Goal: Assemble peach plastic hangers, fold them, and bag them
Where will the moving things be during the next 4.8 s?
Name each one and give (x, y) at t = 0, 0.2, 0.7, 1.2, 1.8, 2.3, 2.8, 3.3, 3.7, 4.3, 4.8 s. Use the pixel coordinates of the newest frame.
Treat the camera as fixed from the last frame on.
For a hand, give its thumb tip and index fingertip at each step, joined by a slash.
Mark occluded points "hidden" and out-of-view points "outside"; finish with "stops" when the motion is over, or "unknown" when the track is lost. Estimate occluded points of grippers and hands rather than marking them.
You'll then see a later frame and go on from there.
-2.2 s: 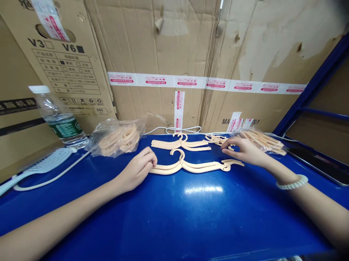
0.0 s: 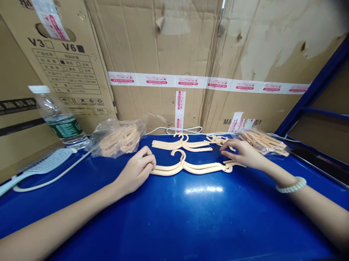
peach plastic hanger: (182, 144) (182, 144) (182, 144) (182, 144) (184, 144) (187, 136) (175, 142) (176, 143) stops
small peach hanger end hook: hidden hidden hidden hidden hidden hidden hidden (225, 142) (226, 143) (224, 132) (233, 137)
left hand: (151, 161)/(152, 171) (150, 160)/(152, 171) (149, 159)/(152, 171) (151, 162)/(155, 173) (152, 159)/(156, 168) (156, 158)/(158, 143) (152, 157)/(160, 154) stops
right hand: (221, 151)/(221, 153) (221, 151)/(221, 153) (220, 152)/(219, 151) (215, 158)/(207, 150) (213, 151)/(213, 153) (219, 144)/(223, 147) (226, 139)/(226, 140) (226, 143)/(223, 140) (225, 144)/(228, 146) (232, 138)/(235, 137) (221, 147)/(222, 146)

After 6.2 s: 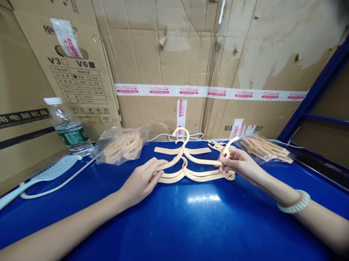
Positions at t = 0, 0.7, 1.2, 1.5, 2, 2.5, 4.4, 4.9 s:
peach plastic hanger: (182, 151) (180, 173) (182, 180) (184, 180) (186, 179) (185, 173) stops
small peach hanger end hook: (227, 149) (232, 165) (234, 179) (233, 177) hidden hidden (230, 172) (230, 172)
left hand: (161, 171)/(167, 164) (152, 178)/(149, 181) (155, 182)/(153, 185) (154, 184)/(153, 189) (157, 183)/(162, 185) (159, 179)/(163, 178) (164, 183)/(171, 176) (164, 182)/(172, 175)
right hand: (218, 159)/(221, 159) (233, 163)/(232, 161) (236, 180)/(238, 177) (234, 177)/(235, 173) (213, 185)/(208, 175) (211, 178)/(206, 168) unknown

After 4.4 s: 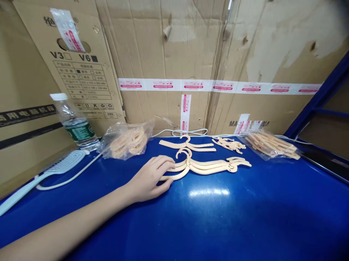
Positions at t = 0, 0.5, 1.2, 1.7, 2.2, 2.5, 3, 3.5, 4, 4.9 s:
peach plastic hanger: (187, 144) (187, 144) (187, 144) (187, 144) (188, 144) (188, 145) (193, 129) (186, 135) (183, 148) (185, 149)
left hand: (170, 178)/(177, 170) (169, 176)/(177, 170) (169, 174)/(175, 168) (168, 174)/(175, 169) (168, 172)/(175, 168) (168, 172)/(175, 169) (164, 166)/(168, 160) (164, 160)/(166, 142) (164, 163)/(168, 164) (166, 163)/(169, 164)

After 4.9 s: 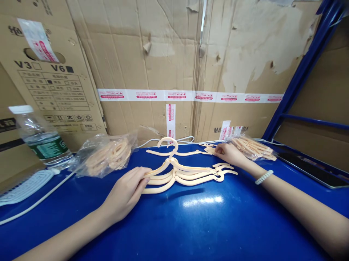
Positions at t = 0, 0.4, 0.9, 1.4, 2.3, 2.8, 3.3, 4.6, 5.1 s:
peach plastic hanger: (171, 159) (172, 159) (170, 160) (170, 159) (172, 166) (170, 159) (166, 157) (168, 160) (173, 183)
small peach hanger end hook: (214, 151) (214, 151) (216, 151) (208, 147) (208, 152) (208, 151) (211, 145) (213, 153) (224, 178)
left hand: (149, 178)/(153, 177) (148, 178)/(152, 177) (147, 177)/(152, 177) (147, 176)/(152, 176) (147, 177)/(152, 177) (147, 178)/(152, 177) (147, 177)/(153, 175) (146, 174)/(151, 174) (148, 194)/(149, 197)
right hand: (216, 154)/(216, 154) (216, 154)/(216, 154) (220, 152)/(220, 153) (210, 163)/(208, 158) (207, 165)/(211, 162) (202, 164)/(208, 161) (203, 159)/(209, 156) (217, 153)/(215, 153) (226, 178)/(226, 175)

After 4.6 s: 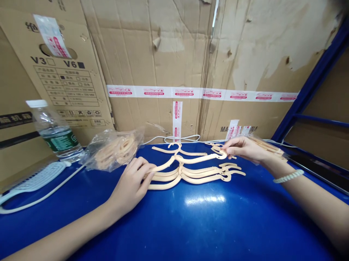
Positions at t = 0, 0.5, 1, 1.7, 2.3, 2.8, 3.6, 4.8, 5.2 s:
peach plastic hanger: (176, 157) (181, 180) (181, 180) stops
small peach hanger end hook: (221, 152) (232, 178) (231, 179) (228, 174) (230, 177) stops
left hand: (153, 170)/(157, 171) (155, 189)/(156, 193) (154, 191)/(154, 196) (154, 182)/(157, 185) (156, 187)/(158, 188) (156, 187)/(158, 190) (152, 181)/(156, 183) (159, 207)/(164, 216) (161, 213)/(168, 223)
right hand: (225, 152)/(223, 152) (234, 178)/(234, 175) (235, 180)/(239, 175) (233, 173)/(234, 170) (221, 161)/(228, 161) (215, 183)/(208, 168) (221, 178)/(211, 166) (213, 159)/(207, 157) (209, 159)/(200, 152)

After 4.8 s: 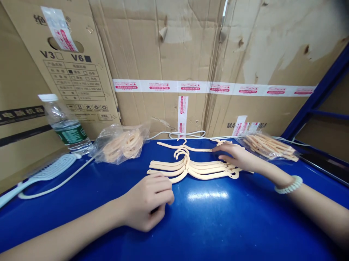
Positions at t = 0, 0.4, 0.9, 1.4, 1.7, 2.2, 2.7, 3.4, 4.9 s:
peach plastic hanger: (184, 146) (184, 146) (192, 145) (199, 122) (176, 146) (180, 151) stops
small peach hanger end hook: hidden hidden hidden hidden hidden (234, 147) (229, 151) (227, 139) (225, 143)
left hand: (165, 199)/(170, 208) (167, 205)/(174, 215) (166, 206)/(174, 215) (156, 169)/(161, 159) (160, 167)/(166, 159) (164, 171)/(167, 165) (162, 171)/(168, 165) stops
right hand: (219, 155)/(212, 152) (214, 155)/(206, 148) (217, 151)/(213, 152) (231, 137)/(232, 141) (221, 154)/(220, 163) (235, 141)/(237, 143) (235, 155)/(241, 155) (225, 152)/(227, 151) (218, 159)/(225, 155)

